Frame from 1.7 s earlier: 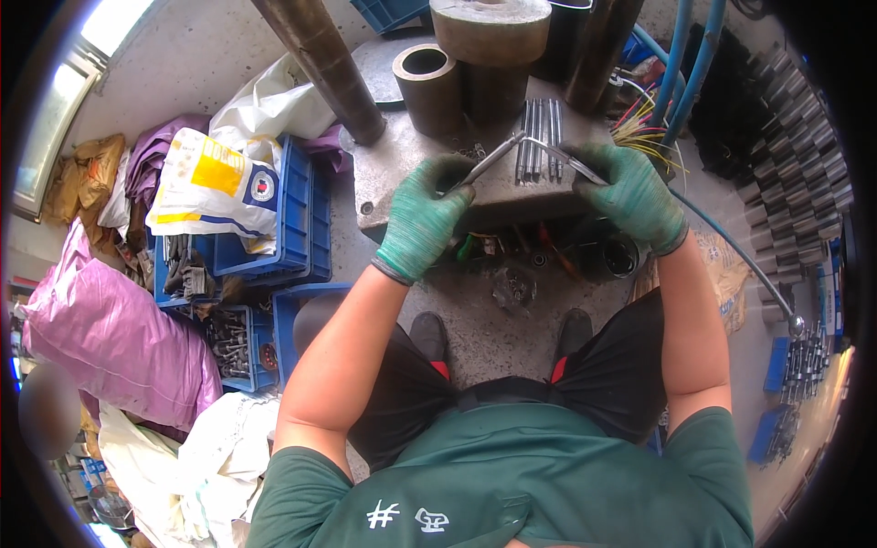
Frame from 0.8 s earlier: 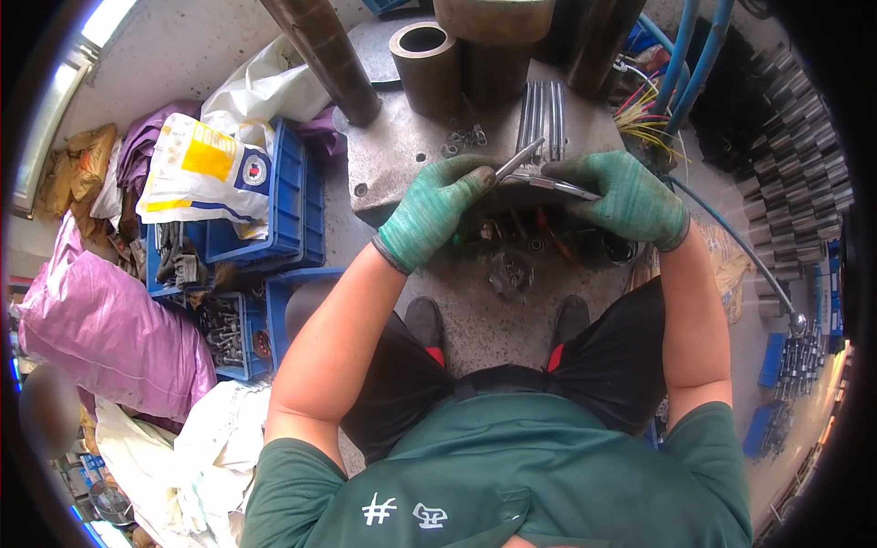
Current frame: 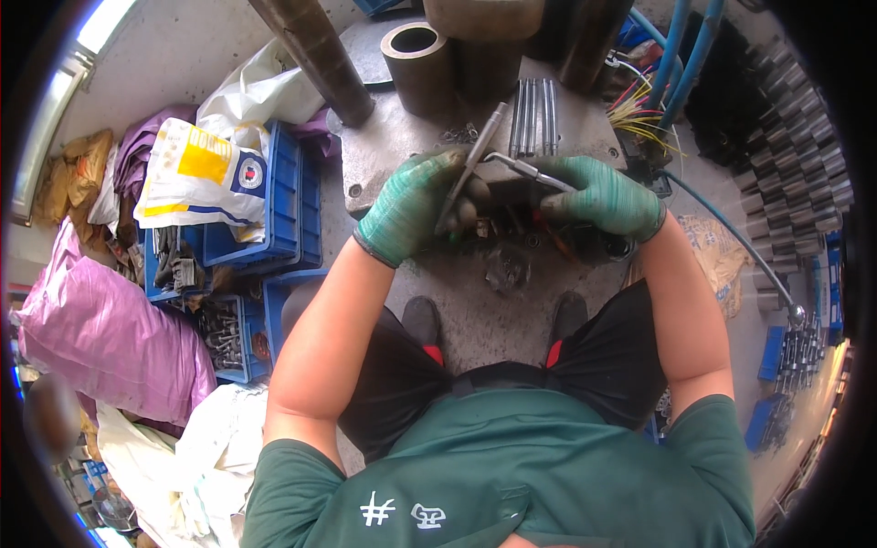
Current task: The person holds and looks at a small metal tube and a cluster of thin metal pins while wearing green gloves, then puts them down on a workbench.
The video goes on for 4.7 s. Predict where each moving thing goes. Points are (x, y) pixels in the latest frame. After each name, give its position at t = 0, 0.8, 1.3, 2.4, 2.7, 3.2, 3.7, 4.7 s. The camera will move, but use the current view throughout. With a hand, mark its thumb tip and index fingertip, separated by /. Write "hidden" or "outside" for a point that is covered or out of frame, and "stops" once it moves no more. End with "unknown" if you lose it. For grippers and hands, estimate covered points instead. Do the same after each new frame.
bent-nose metal pliers: (532, 173) (568, 122) (595, 101) (566, 118) (555, 129) (532, 133) (519, 142) (510, 152)
thin steel shaft: (471, 162) (368, 128) (362, 135) stops
thin steel shaft: (555, 116) (571, 110) (557, 106) (442, 124) (439, 118) (451, 118) (446, 110) (433, 110)
left hand: (459, 153)/(480, 155) (367, 150)/(376, 131) (435, 145)/(440, 106) (440, 145)/(436, 129) (441, 139)/(432, 125) (449, 136)/(439, 123) (456, 132)/(458, 125) (444, 130)/(440, 121)
right hand: (549, 206)/(524, 169) (573, 136)/(578, 124) (576, 130)/(572, 93) (555, 130)/(548, 134) (542, 148)/(531, 129) (526, 171)/(526, 129) (537, 182)/(528, 124) (536, 188)/(518, 137)

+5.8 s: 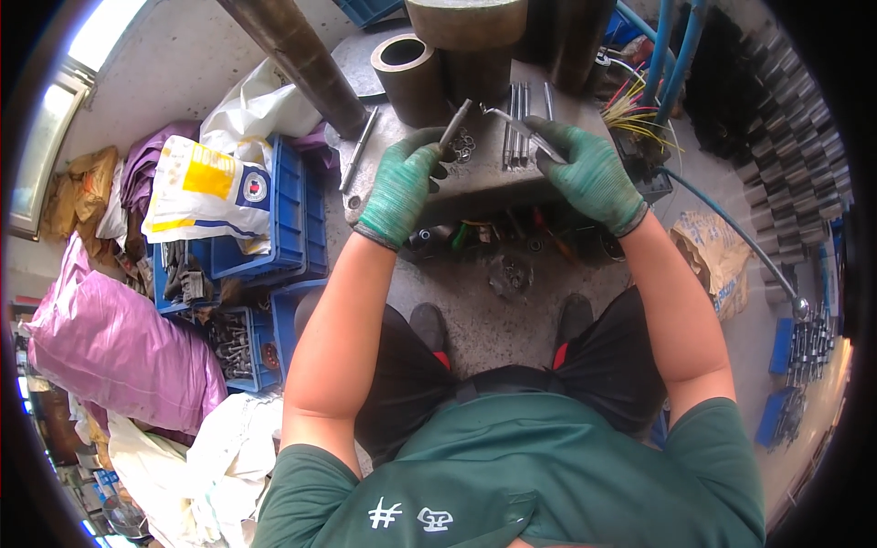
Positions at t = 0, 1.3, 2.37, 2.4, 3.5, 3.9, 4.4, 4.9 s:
bent-nose metal pliers: (529, 134) (540, 163) (508, 179) (510, 172) (555, 134) (523, 152) (505, 165) (506, 168)
thin steel shaft: (451, 132) (497, 152) (457, 133) (452, 129) (450, 129) (438, 124) stops
left hand: (440, 147)/(450, 137) (467, 176)/(483, 148) (429, 143)/(464, 121) (423, 139)/(460, 117) (441, 152)/(436, 135) (439, 147)/(433, 134) (445, 149)/(436, 137) (454, 152)/(456, 144)
right hand: (541, 162)/(526, 123) (563, 194)/(537, 161) (525, 212)/(498, 187) (525, 209)/(498, 191) (546, 150)/(533, 142) (532, 187)/(523, 138) (541, 189)/(512, 146) (538, 187)/(508, 148)

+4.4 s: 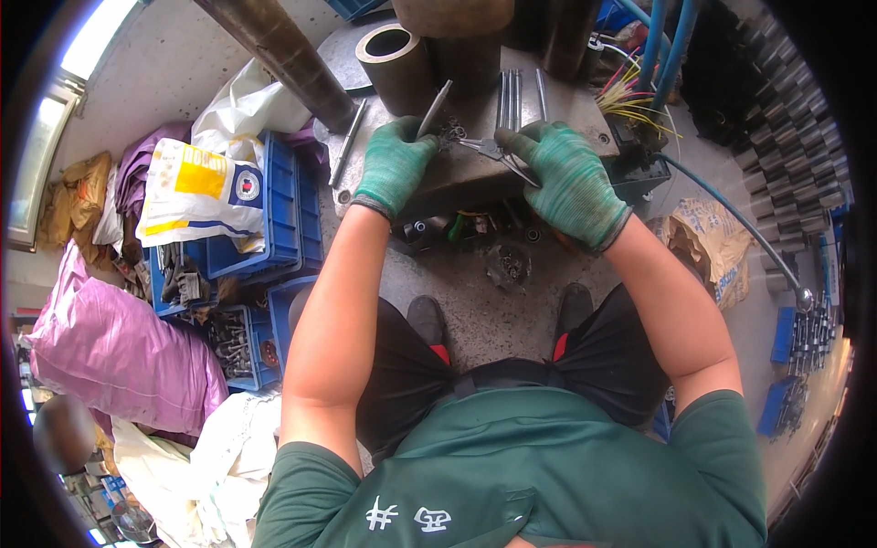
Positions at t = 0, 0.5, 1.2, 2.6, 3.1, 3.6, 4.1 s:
bent-nose metal pliers: (497, 153) (499, 157) (538, 126) (573, 123) (542, 113) (574, 80) (560, 124)
thin steel shaft: (430, 114) (430, 111) (459, 123) (392, 116) (369, 126) (363, 136) (356, 147)
thin steel shaft: (541, 100) (541, 100) (541, 100) (541, 100) (541, 100) (531, 97) (468, 165)
left hand: (436, 140)/(427, 127) (444, 142)/(446, 134) (445, 147)/(448, 126) (404, 140)/(414, 131) (360, 153)/(372, 128) (409, 138)/(408, 107) (455, 176)/(468, 150)
right hand: (535, 177)/(504, 134) (533, 175)/(499, 136) (550, 149)/(533, 110) (556, 146)/(548, 118) (547, 127)/(556, 114) (562, 110)/(560, 73) (539, 145)/(525, 120)

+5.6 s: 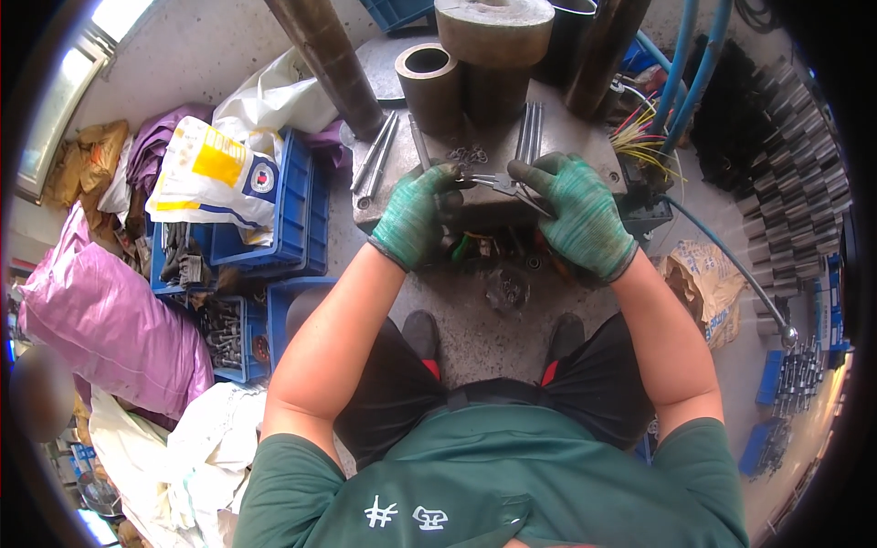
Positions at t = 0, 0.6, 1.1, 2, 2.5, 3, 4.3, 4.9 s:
bent-nose metal pliers: (510, 188) (514, 191) (548, 168) (542, 195) (522, 208) (512, 207) (553, 151) (560, 158)
thin steel shaft: (422, 153) (433, 151) (475, 162) (501, 177) (496, 177) (477, 164) (474, 151) (451, 131)
left hand: (453, 169)/(457, 176) (461, 175)/(467, 182) (457, 183)/(463, 166) (472, 197)/(491, 167) (464, 191)/(490, 169) (456, 174)/(485, 157) (460, 166)/(455, 151) (445, 156)/(442, 142)
right hand: (538, 211)/(517, 166) (541, 206)/(518, 169) (555, 190)/(544, 152) (558, 225)/(531, 194) (542, 238)/(512, 204) (522, 238)/(500, 214) (545, 181)/(537, 178) (549, 182)/(537, 173)

